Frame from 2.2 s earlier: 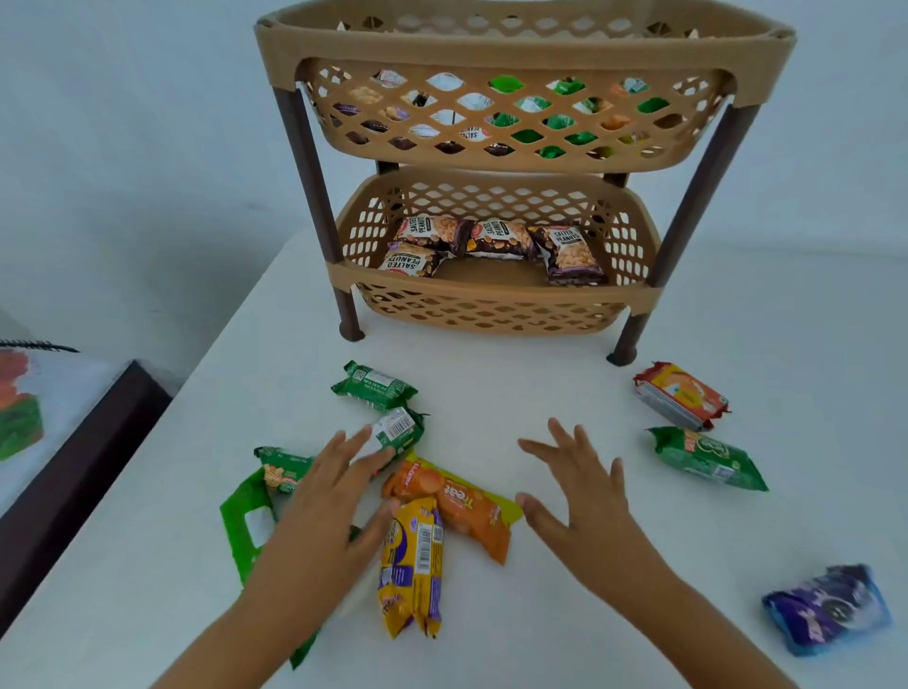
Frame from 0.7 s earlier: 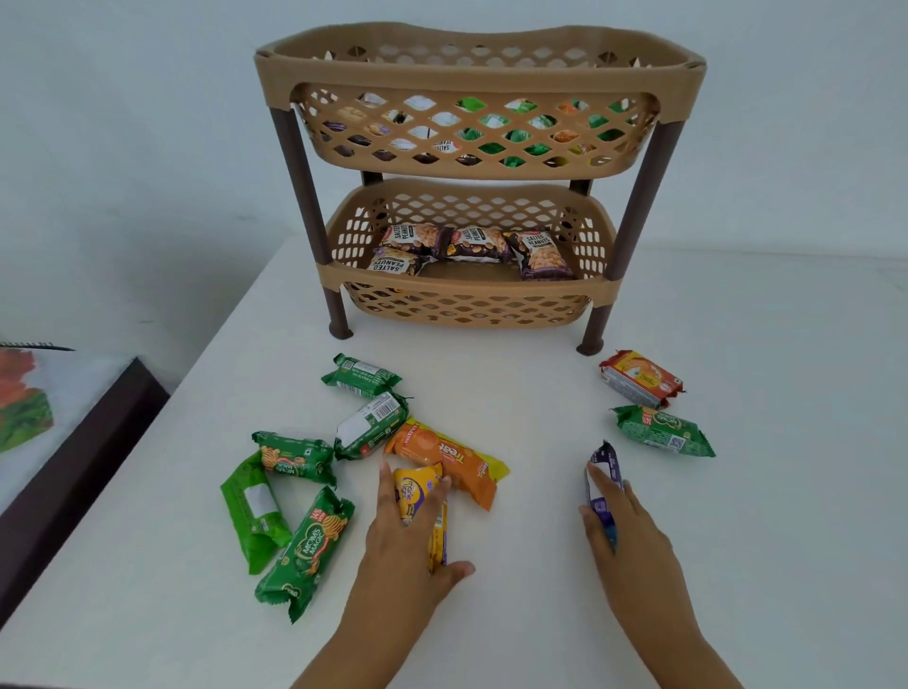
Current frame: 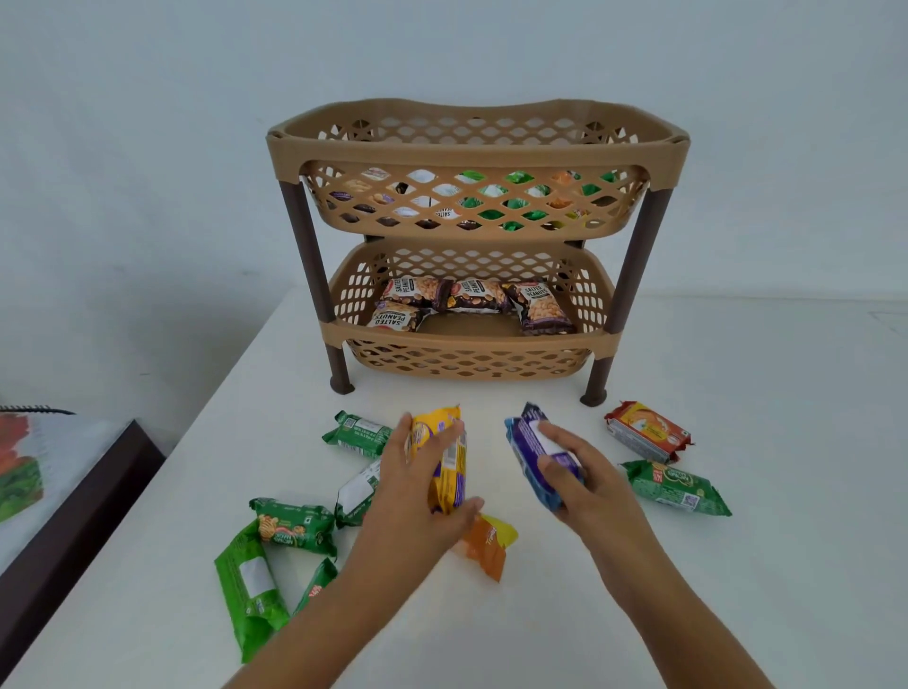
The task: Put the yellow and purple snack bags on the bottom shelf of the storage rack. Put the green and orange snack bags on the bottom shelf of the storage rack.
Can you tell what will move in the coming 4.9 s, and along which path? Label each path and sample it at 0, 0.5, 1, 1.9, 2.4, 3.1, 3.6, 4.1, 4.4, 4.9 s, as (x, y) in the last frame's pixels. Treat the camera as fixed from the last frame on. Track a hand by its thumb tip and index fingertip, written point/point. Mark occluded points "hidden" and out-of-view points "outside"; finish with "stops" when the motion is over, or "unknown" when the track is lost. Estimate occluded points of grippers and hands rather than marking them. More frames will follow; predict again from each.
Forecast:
yellow snack bag: (441, 455) (441, 286) (442, 328) (426, 321) stops
purple snack bag: (542, 455) (506, 297) (465, 335) (457, 322) stops
long green snack bag: (318, 585) (318, 585) (318, 585) (318, 585) (321, 628) (421, 517) (492, 294) (501, 319) (494, 336) (483, 325)
orange snack bag: (478, 537) (478, 537) (478, 537) (478, 537) (465, 521) (519, 498) (557, 295) (517, 312) (510, 329) (510, 324)
left hand: (482, 495)/(469, 426) (462, 315)/(452, 267) (453, 359)/(453, 322) (329, 525)/(326, 487) (354, 628)/(316, 549) (449, 504)/(415, 443) (503, 304)/(465, 274) (505, 328)/(485, 299) (494, 331)/(478, 312) (470, 312)/(474, 290)
right hand: (533, 450)/(537, 425) (503, 288)/(502, 278) (455, 330)/(458, 339) (469, 500)/(444, 491) (477, 557)/(464, 545) (523, 507)/(508, 493) (554, 306)/(537, 298) (525, 322)/(522, 325) (518, 333)/(511, 335) (552, 317)/(534, 309)

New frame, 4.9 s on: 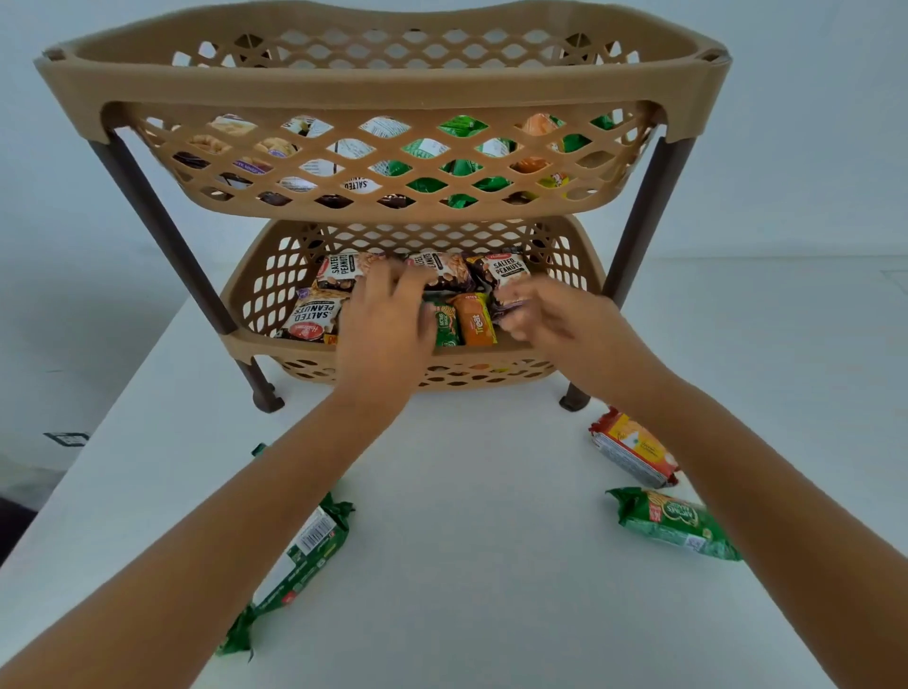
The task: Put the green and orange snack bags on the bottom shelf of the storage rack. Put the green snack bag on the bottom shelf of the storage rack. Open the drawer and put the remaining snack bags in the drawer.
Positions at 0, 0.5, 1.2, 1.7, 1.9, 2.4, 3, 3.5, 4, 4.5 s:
green snack bag with white back: (295, 560) (303, 548) (397, 591) (452, 467) (469, 329) (500, 292) (516, 320) stops
green snack bag with red logo: (677, 523) (659, 547) (609, 642) (570, 473) (536, 308) (519, 282) (535, 300) (550, 316) stops
left hand: (414, 315)/(419, 284) (287, 562)/(283, 520) (408, 610)/(368, 549) (460, 476)/(421, 443) (480, 336)/(436, 321) (519, 297)/(474, 271) (503, 326)/(489, 327) (472, 456)/(468, 410) outside outside
right hand: (522, 324)/(498, 311) (647, 545)/(636, 497) (581, 646)/(595, 572) (551, 473)/(568, 404) (518, 310)/(552, 240) (540, 302)/(544, 270) (546, 311)/(549, 291) (480, 441)/(461, 392) outside/(409, 655) outside

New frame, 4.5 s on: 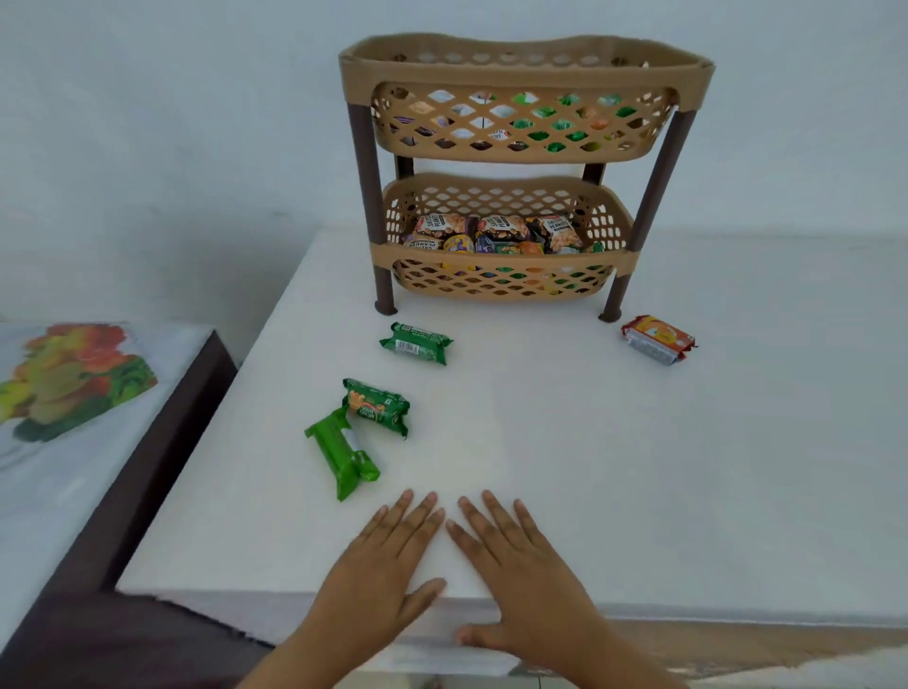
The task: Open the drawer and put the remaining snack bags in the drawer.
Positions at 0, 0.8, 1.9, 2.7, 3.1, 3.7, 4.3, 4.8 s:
white drawer: (383, 636) (359, 633) (361, 641) outside outside outside stops
left hand: (444, 573)/(430, 520) (403, 592)/(422, 525) outside/(421, 599) outside/(401, 688) outside outside (417, 495)/(351, 424) (387, 475)/(353, 432)
right hand: (453, 644)/(458, 540) (505, 599)/(478, 533) outside/(463, 607) outside outside outside (632, 469)/(670, 425) (640, 371)/(672, 331)

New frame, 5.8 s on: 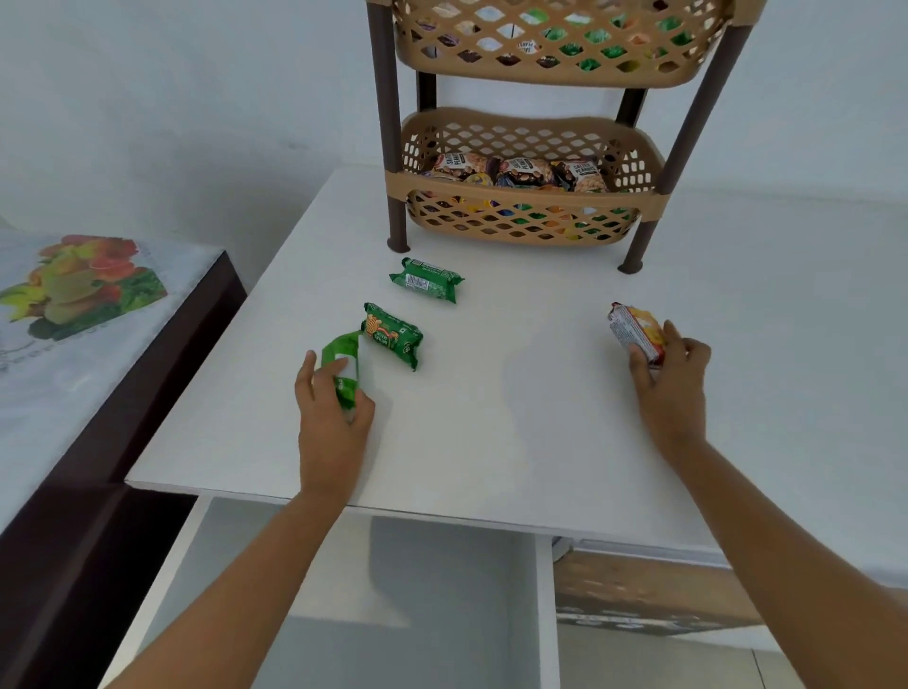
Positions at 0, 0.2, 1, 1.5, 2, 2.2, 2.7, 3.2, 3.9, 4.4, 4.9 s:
lime green snack bag: (342, 371) (321, 439) (369, 551) (375, 563) (373, 577) stops
red and yellow snack bag: (638, 334) (583, 414) (438, 583) (439, 582) (431, 587) stops
small green snack bag with cookie picture: (392, 334) (392, 334) (392, 334) (392, 334) (392, 334) (392, 334) (392, 334) (400, 323) (369, 358) (346, 615) (355, 582)
small green snack bag with barcode: (427, 280) (427, 280) (427, 280) (427, 280) (427, 280) (427, 280) (427, 280) (424, 277) (447, 326) (443, 628) (474, 574)
left hand: (356, 390)/(342, 362) (332, 468)/(323, 429) (377, 573)/(371, 558) (391, 589)/(378, 560) (418, 594)/(421, 570) (418, 554)/(420, 542) (418, 375)/(367, 320) (424, 352)/(401, 304) (398, 395)/(371, 354) (349, 663)/(369, 594) (350, 613)/(370, 552)
right hand: (639, 349)/(672, 326) (579, 434)/(613, 402) (426, 593)/(459, 586) (409, 606)/(466, 572) (403, 577)/(410, 562) (416, 556)/(420, 562) (443, 380)/(458, 350) (431, 302)/(431, 263) (443, 353)/(461, 343) (437, 655)/(434, 628) (466, 596)/(491, 575)

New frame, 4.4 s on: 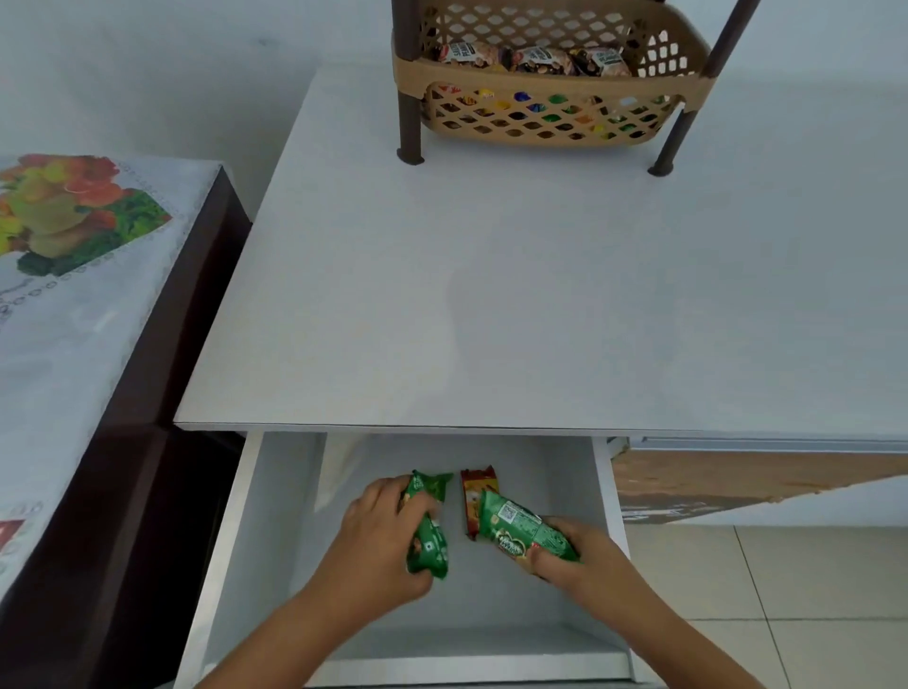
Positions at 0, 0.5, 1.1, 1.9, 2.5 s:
small green snack bag with cookie picture: (424, 528) (405, 503) (398, 507) hidden hidden
small green snack bag with barcode: (522, 528) (520, 484) (525, 500) hidden hidden
white drawer: (423, 554) (423, 554) (423, 554) (426, 494) (424, 459)
left hand: (432, 569)/(440, 508) (404, 531)/(413, 475) (484, 642)/(483, 533) (489, 539)/(491, 420) (470, 457)/(478, 381)
right hand: (520, 553)/(510, 530) (514, 504)/(534, 484) (499, 671)/(486, 576) (507, 542)/(525, 441) (511, 423)/(525, 385)

